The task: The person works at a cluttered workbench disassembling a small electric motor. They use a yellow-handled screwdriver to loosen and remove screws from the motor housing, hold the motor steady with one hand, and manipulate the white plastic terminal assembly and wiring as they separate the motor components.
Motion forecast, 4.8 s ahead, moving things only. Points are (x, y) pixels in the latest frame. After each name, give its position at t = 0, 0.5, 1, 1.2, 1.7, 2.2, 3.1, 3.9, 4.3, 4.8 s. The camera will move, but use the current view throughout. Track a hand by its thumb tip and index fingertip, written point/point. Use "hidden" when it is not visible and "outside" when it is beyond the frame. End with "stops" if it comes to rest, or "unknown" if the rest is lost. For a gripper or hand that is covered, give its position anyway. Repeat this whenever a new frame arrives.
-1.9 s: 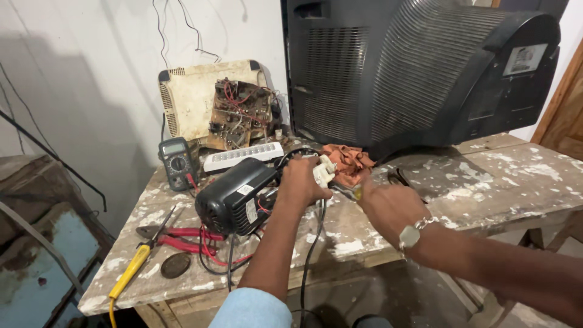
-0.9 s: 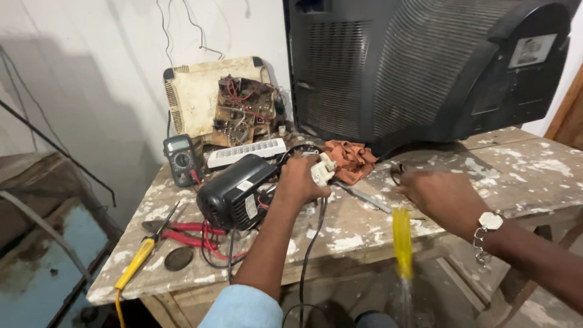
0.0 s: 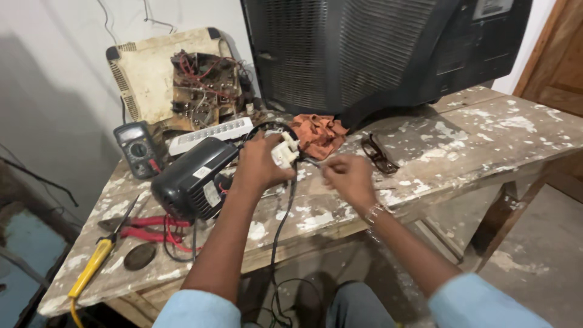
right hand: (322, 167)/(321, 166) (299, 156)/(303, 160) (307, 159)/(305, 158) (303, 159)/(302, 157) (301, 159)/(303, 159) (301, 159)/(303, 155) (302, 158)/(304, 159) (303, 154)/(308, 157) (304, 157)/(303, 159) (304, 159)/(305, 155)

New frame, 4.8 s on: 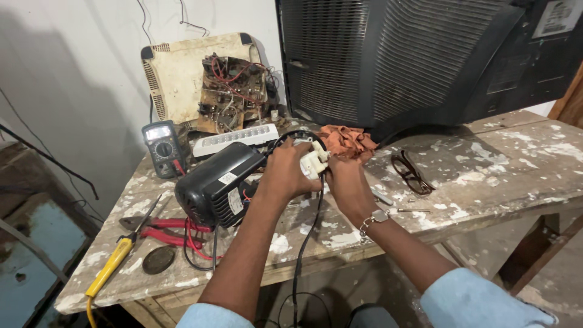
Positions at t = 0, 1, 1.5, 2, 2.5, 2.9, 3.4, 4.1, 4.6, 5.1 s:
left hand: (318, 185)/(311, 145) (321, 184)/(312, 146) (319, 188)/(312, 146) (317, 190)/(312, 150) (315, 192)/(310, 148) (317, 193)/(312, 154) stops
right hand: (329, 172)/(330, 168) (331, 167)/(331, 166) (329, 172)/(332, 172) (330, 169)/(329, 169) (329, 163)/(323, 170) (325, 159)/(324, 165) (321, 158)/(322, 166) (329, 155)/(318, 166) (324, 154)/(317, 157) (322, 159)/(320, 167)

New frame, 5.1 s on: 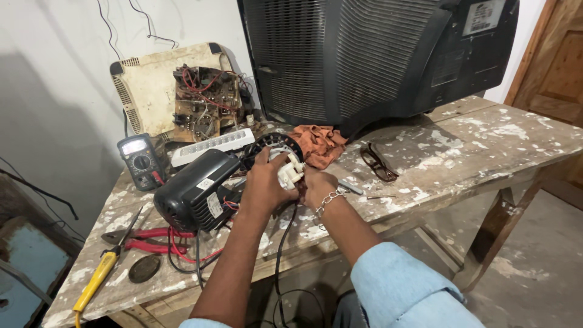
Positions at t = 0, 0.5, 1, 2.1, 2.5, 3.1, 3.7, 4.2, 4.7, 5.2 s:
right hand: (298, 158)/(296, 166) (299, 170)/(300, 171) (313, 157)/(310, 165) (321, 149)/(313, 167) (322, 150)/(306, 173) (312, 160)/(304, 177) (312, 163)/(306, 170) (301, 169)/(302, 174) (303, 170)/(301, 174) (302, 175)/(306, 180)

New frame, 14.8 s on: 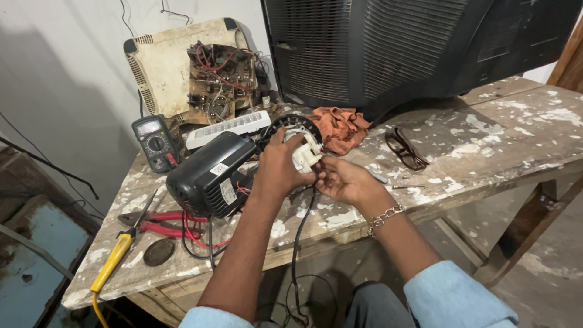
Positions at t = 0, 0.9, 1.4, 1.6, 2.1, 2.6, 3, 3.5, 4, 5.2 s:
long thin metal screw: hidden hidden hidden hidden hidden hidden (328, 171) (336, 160) (348, 149) (398, 174)
right hand: (323, 157)/(320, 164) (322, 162)/(325, 166) (323, 165)/(326, 173) (324, 165)/(329, 174) (323, 172)/(331, 175) (323, 174)/(331, 178) (332, 175)/(336, 176) (353, 159)/(345, 159) (364, 159)/(357, 155) (416, 173)/(413, 166)

